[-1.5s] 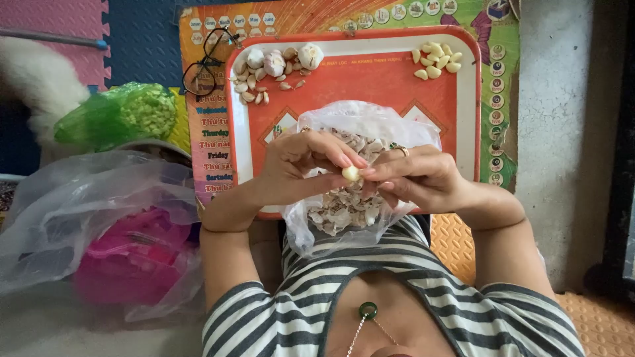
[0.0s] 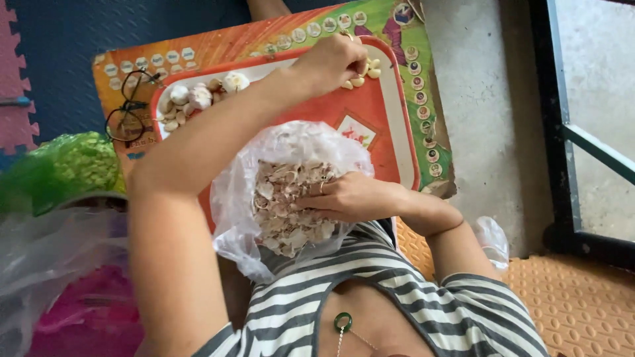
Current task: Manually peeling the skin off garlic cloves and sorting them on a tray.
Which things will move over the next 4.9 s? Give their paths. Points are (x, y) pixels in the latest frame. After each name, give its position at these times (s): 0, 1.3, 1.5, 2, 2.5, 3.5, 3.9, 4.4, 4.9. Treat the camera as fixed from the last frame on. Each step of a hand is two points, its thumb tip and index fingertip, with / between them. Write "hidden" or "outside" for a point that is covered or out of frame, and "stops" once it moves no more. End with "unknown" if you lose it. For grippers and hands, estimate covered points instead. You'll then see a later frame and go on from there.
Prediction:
peeled garlic clove: hidden (349, 109) (349, 109) (360, 96) (350, 101) stops
small garlic clove: (182, 137) (182, 137) (182, 137) hidden hidden (254, 195) stops
small black-handled knife: hidden (323, 172) (320, 175) (311, 182) (300, 190) (311, 197) stops
clear plastic bag of garlic skins: (290, 196) (256, 213) (262, 214) stops
left hand: (353, 73)/(356, 74) (227, 198)/(225, 214) (183, 146)/(189, 135) (212, 123)/(216, 115) (234, 144)/(231, 130) (269, 200)/(267, 195) (273, 202)/(270, 193) (275, 202)/(269, 195) (271, 199)/(272, 199)
right hand: (319, 214)/(298, 203) (326, 171)/(322, 167) (358, 143)/(339, 133) (373, 97)/(371, 83) (311, 195)/(274, 179) (314, 187)/(287, 176) stops

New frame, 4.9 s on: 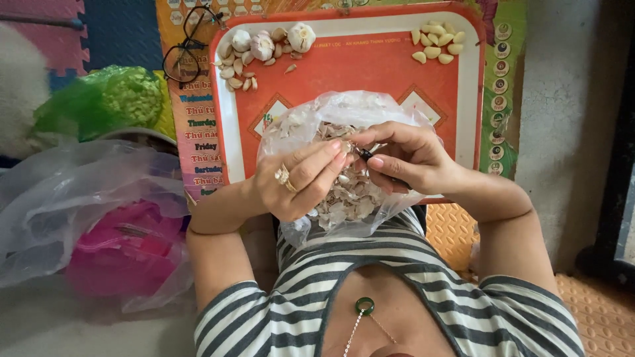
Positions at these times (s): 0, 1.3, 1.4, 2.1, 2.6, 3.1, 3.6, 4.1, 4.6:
small garlic clove: (346, 147) (353, 152) (353, 152) (355, 157) (341, 161) (333, 150) (348, 154) (353, 155) (342, 155)
small black-handled knife: (378, 164) (375, 170) (375, 172) (384, 168) (404, 162) (380, 167) (378, 175) (373, 174) (377, 168)
left hand: (347, 154)/(350, 154) (344, 163)/(347, 155) (349, 166)/(345, 154) (351, 178)/(358, 151) (340, 172)/(350, 146) (330, 150)/(326, 137) (341, 160)/(337, 147) (344, 162)/(353, 143) (342, 166)/(345, 139)
right hand: (380, 158)/(358, 138) (385, 170)/(365, 157) (384, 172)/(364, 160) (394, 172)/(377, 158) (415, 169)/(400, 153) (387, 170)/(358, 154) (378, 179)/(356, 161) (376, 175)/(354, 163) (386, 172)/(362, 144)

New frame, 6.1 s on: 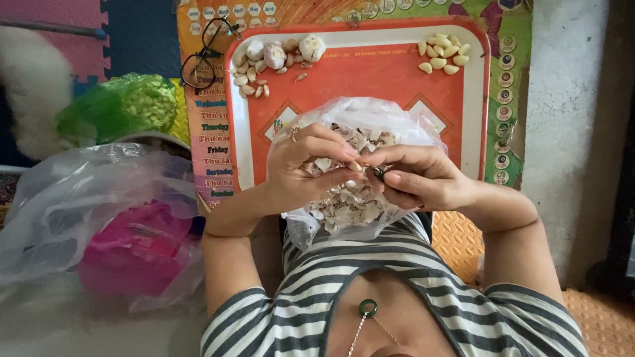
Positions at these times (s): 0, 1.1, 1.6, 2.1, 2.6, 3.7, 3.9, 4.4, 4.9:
small black-handled knife: (382, 175) (381, 174) (381, 172) (400, 167) (387, 175) (385, 172) (385, 171) (394, 161) (391, 174)
left hand: (359, 174)/(351, 157) (360, 170)/(353, 153) (362, 169)/(358, 154) (354, 182)/(349, 171) (349, 176)/(355, 157) (351, 165)/(354, 144) (353, 167)/(356, 146) (348, 173)/(349, 153) (354, 174)/(348, 151)
right hand: (394, 175)/(368, 160) (393, 175)/(368, 158) (396, 171)/(370, 155) (407, 163)/(388, 140) (386, 181)/(371, 158) (385, 164)/(366, 158) (385, 170)/(366, 159) (393, 167)/(378, 149) (381, 176)/(366, 154)

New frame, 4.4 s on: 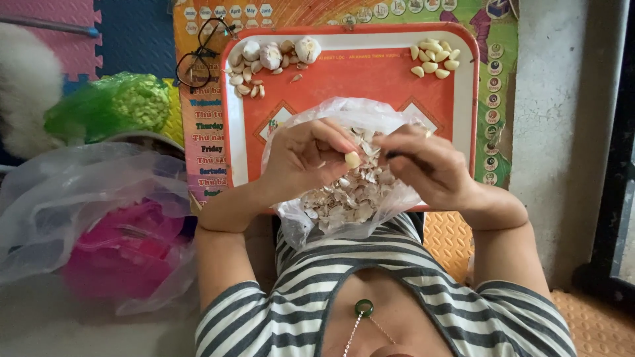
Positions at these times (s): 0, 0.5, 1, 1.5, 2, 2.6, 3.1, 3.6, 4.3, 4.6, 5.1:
small garlic clove: (352, 160) (357, 151) (358, 148) (354, 158) (350, 157) (354, 156) (355, 160) (354, 156) (356, 147) (353, 144) (347, 156)
small black-handled knife: (394, 156) (392, 168) (394, 165) (390, 166) (380, 170) (385, 165) (387, 158) (381, 169) (384, 159) (396, 164) (395, 154)
left hand: (348, 167)/(350, 147) (355, 167)/(350, 144) (356, 159)/(353, 135) (352, 158)/(351, 134) (347, 167)/(335, 139) (354, 164)/(345, 147) (350, 167)/(342, 145) (349, 163)/(339, 139) (350, 153)/(351, 129) (353, 154)/(350, 128) (350, 164)/(348, 142)
right hand: (394, 161)/(378, 143) (382, 170)/(367, 148) (389, 162)/(369, 145) (400, 163)/(380, 143) (383, 174)/(365, 147) (382, 171)/(367, 151) (396, 161)/(377, 142) (393, 173)/(374, 151) (389, 166)/(375, 144) (382, 164)/(369, 145) (394, 161)/(382, 141)

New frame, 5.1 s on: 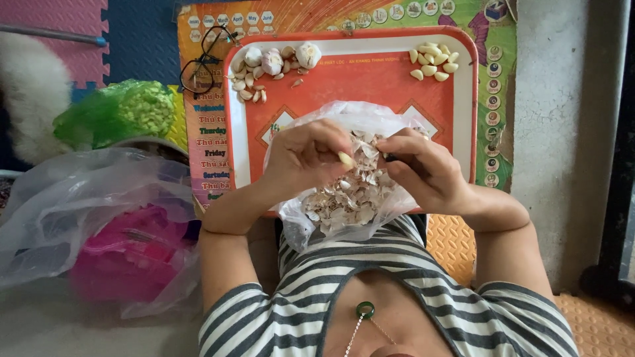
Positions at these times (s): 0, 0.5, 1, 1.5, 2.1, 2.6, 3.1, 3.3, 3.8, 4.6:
small garlic clove: (345, 160) (350, 162) (357, 163) (357, 163) (357, 164) (357, 167) (355, 164) (354, 144) (352, 147) (350, 161)
small black-handled knife: (392, 158) (384, 176) (392, 176) (397, 177) (394, 172) (392, 173) (382, 170) (390, 160) (398, 169) (389, 177)
left hand: (348, 168)/(346, 146) (346, 168)/(345, 155) (353, 174)/(347, 163) (355, 173)/(347, 165) (349, 170)/(354, 168) (347, 172)/(350, 171) (347, 166)/(347, 160) (348, 148)/(348, 132) (347, 151)/(349, 134) (348, 161)/(347, 146)
right hand: (392, 164)/(379, 145) (393, 181)/(369, 154) (383, 180)/(365, 156) (387, 177)/(368, 156) (387, 178)/(367, 159) (385, 177)/(368, 160) (394, 171)/(371, 159) (383, 165)/(369, 147) (380, 163)/(364, 154) (382, 177)/(363, 162)

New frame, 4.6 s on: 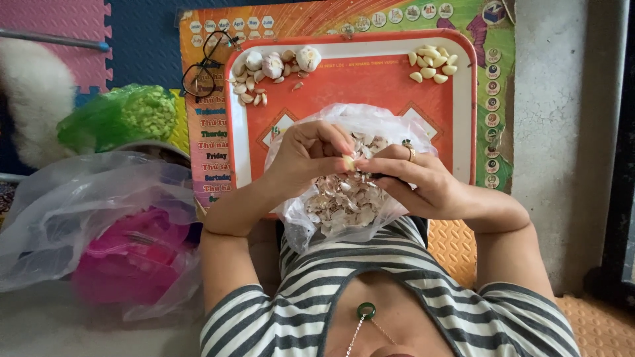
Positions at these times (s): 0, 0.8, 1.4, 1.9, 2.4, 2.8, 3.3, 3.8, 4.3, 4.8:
small black-handled knife: (388, 178) (386, 178) (396, 177) (403, 175) (388, 178) (386, 174) (387, 172) (389, 171) (383, 159) hidden
left hand: (347, 163)/(346, 148) (347, 162)/(346, 147) (354, 169)/(349, 152) (346, 171)/(345, 149) (341, 174)/(335, 141) (347, 169)/(341, 143) (350, 159)/(353, 151) (348, 161)/(355, 153) (337, 168)/(331, 153) (334, 168)/(333, 172)
right hand: (381, 178)/(362, 163) (377, 174)/(359, 163) (382, 169)/(365, 163) (394, 168)/(376, 159) (387, 178)/(360, 163) (381, 177)/(365, 159) (375, 173)/(362, 154) (378, 167)/(361, 154) (391, 164)/(374, 145) (380, 174)/(352, 164)

